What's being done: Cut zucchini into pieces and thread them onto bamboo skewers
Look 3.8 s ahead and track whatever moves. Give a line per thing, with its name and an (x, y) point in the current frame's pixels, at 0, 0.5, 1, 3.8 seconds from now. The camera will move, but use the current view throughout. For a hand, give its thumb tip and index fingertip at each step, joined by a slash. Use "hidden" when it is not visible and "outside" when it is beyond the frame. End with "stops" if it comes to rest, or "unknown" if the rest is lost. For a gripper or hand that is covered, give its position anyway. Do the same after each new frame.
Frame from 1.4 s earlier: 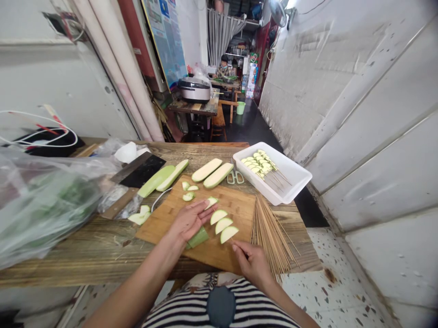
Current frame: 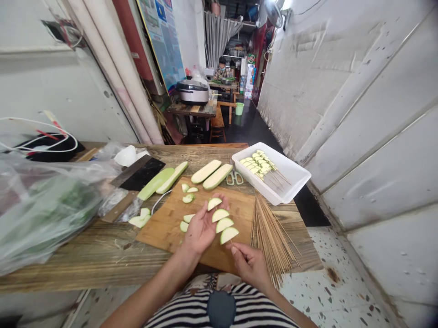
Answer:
left hand: (210, 201)/(217, 194) (209, 203)/(218, 200) (210, 205)/(222, 202) (174, 245)/(171, 228)
right hand: (234, 249)/(225, 252) (233, 251)/(228, 263) (234, 253)/(227, 263) (283, 226)/(284, 222)

